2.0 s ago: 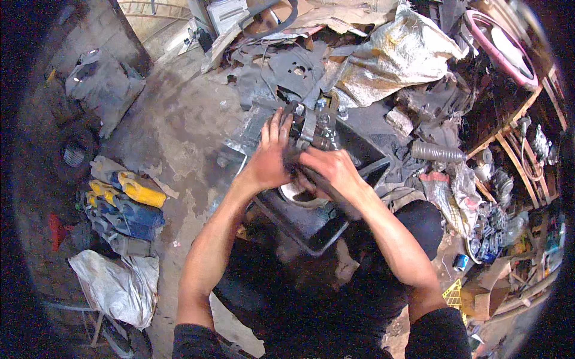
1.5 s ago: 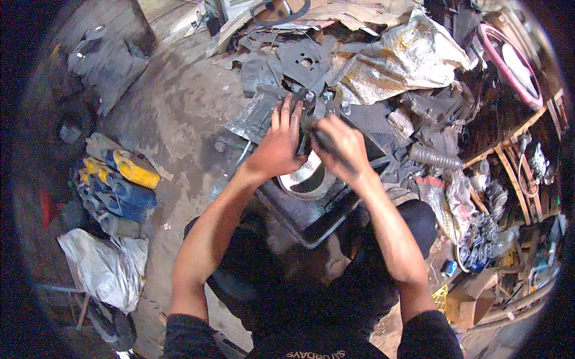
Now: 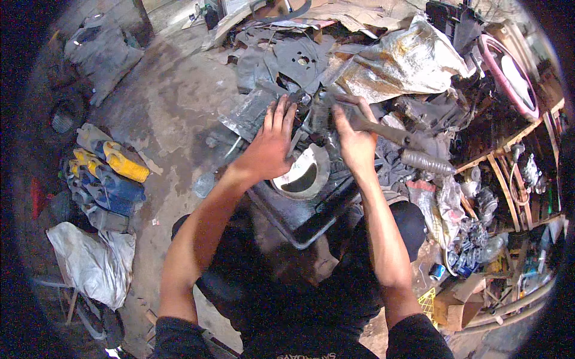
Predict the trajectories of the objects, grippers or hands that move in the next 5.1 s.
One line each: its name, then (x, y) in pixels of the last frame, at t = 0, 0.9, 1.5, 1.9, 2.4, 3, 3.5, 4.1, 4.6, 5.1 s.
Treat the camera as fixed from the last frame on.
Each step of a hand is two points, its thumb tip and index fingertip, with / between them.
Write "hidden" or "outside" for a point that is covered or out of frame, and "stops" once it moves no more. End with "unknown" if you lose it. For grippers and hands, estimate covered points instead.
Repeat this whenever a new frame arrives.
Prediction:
dark long-handled wire brush: (367, 126) (376, 120) (330, 166) (308, 182) (324, 161) (330, 151) (323, 154) (344, 145) (333, 149) (327, 154)
greasy metal engine part: (299, 124) (304, 122) (305, 125) (299, 118) (309, 115) (304, 120) (306, 113) (304, 117) (304, 121) (305, 113)
right hand: (334, 110)/(337, 98) (337, 111)/(342, 99) (308, 155)/(312, 137) (302, 169)/(299, 151) (316, 150)/(318, 136) (315, 140)/(316, 120) (315, 135)/(318, 117) (320, 133)/(329, 115) (318, 133)/(324, 117) (303, 152)/(307, 127)

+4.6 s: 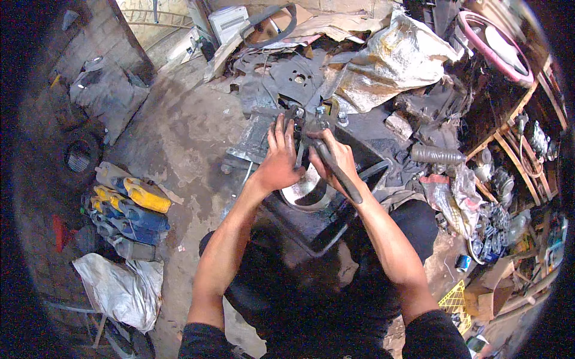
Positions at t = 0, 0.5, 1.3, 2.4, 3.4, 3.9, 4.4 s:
dark long-handled wire brush: (330, 161) (325, 166) (329, 157) (321, 175) (333, 162) (348, 132) (362, 133)
right hand: (314, 148)/(317, 132) (303, 168)/(303, 144) (307, 163)/(307, 139) (307, 166)/(301, 141) (308, 169)/(308, 145) (319, 143)/(322, 130) (327, 119)/(333, 110)

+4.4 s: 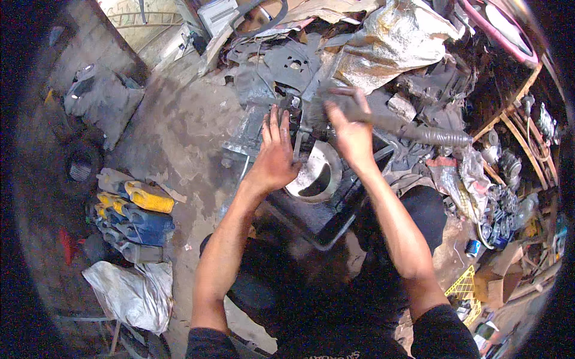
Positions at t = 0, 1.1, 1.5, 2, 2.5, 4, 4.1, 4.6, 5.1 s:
dark long-handled wire brush: (367, 118) (348, 135) (339, 142) (362, 126) (339, 138) (367, 103) (379, 124) (349, 141) (346, 153)
left hand: (300, 160)/(281, 112) (296, 156)/(282, 112) (299, 159)/(286, 114) (300, 158)/(294, 112) (301, 149)/(290, 107) (302, 152)/(290, 109) (301, 153)/(289, 109) (305, 150)/(294, 108) (308, 150)/(293, 105)
right hand: (327, 104)/(334, 93) (324, 126)/(326, 112) (319, 133)/(319, 116) (329, 115)/(347, 100) (322, 133)/(330, 115) (339, 106)/(339, 92) (338, 116)/(338, 99) (313, 137)/(314, 117) (326, 151)/(324, 137)

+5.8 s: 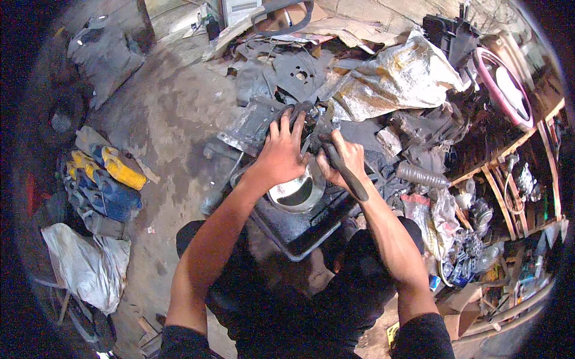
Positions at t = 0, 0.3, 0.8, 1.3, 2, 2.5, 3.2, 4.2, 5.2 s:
dark long-handled wire brush: (339, 164) (361, 147) (330, 157) (347, 129) (358, 126) (364, 126) (351, 123) (361, 125) (333, 153)
greasy metal engine part: (309, 133) (305, 130) (308, 131) (311, 133) (309, 136) (308, 134) (302, 138) stops
left hand: (305, 155)/(300, 112) (300, 156)/(294, 113) (302, 156)/(299, 114) (303, 154)/(296, 114) (303, 154)/(297, 114) (301, 154)/(294, 114) (296, 158)/(290, 115) (298, 157)/(290, 115) (293, 157)/(283, 115)
right hand: (322, 152)/(326, 138) (333, 130)/(340, 117) (319, 150)/(321, 135) (334, 123)/(344, 112) (331, 119)/(336, 108) (330, 124)/(338, 112) (329, 118)/(339, 110) (340, 117)/(350, 107) (311, 162)/(317, 139)

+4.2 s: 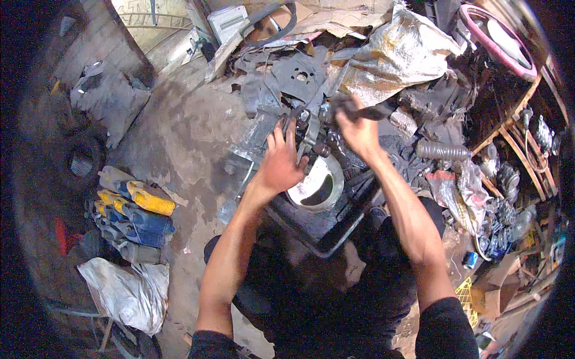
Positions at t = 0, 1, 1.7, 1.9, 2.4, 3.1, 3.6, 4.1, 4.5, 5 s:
dark long-handled wire brush: (359, 113) (337, 147) (329, 155) (310, 171) (319, 154) (341, 127) (350, 115) (354, 111) (351, 117) (332, 145)
greasy metal engine part: (305, 138) (302, 139) (298, 143) (301, 135) (300, 136) (296, 147) (300, 139) (304, 137) (300, 141) (290, 151)
left hand: (306, 158)/(289, 119) (301, 159)/(282, 121) (304, 171)/(286, 121) (296, 172)/(285, 122) (296, 174)/(282, 123) (301, 168)/(281, 122) (306, 162)/(285, 121) (300, 147)/(286, 121) (294, 159)/(283, 122) (296, 174)/(282, 123)
right hand: (337, 111)/(344, 98) (317, 161)/(318, 137) (315, 156)/(316, 141) (303, 177)/(298, 157) (309, 172)/(303, 157) (308, 130)/(311, 117) (318, 114)/(324, 104) (327, 114)/(327, 107) (317, 118)/(322, 109) (301, 140)/(302, 125)

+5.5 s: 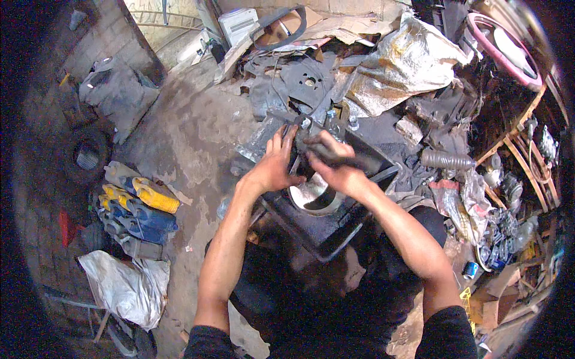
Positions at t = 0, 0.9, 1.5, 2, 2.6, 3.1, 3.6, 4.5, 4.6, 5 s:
dark long-handled wire brush: (331, 160) (315, 188) (328, 167) (339, 151) (344, 127) (348, 126) (346, 128) (355, 132) (345, 136) (350, 119)
greasy metal engine part: (299, 151) (305, 141) (300, 145) (300, 147) (298, 151) (310, 144) (301, 149) (303, 149) (299, 149) (307, 142)
left hand: (302, 181)/(292, 124) (294, 180)/(294, 125) (296, 186)/(293, 126) (304, 191)/(293, 126) (307, 176)/(288, 128) (312, 169)/(297, 123) stops
right hand: (309, 155)/(312, 141) (305, 182)/(296, 159) (304, 164)/(307, 148) (318, 140)/(321, 125) (311, 129)/(311, 120) (328, 116)/(331, 107) (317, 131)/(317, 117) (325, 135)/(324, 122) (313, 145)/(309, 134) (322, 126)/(323, 117)

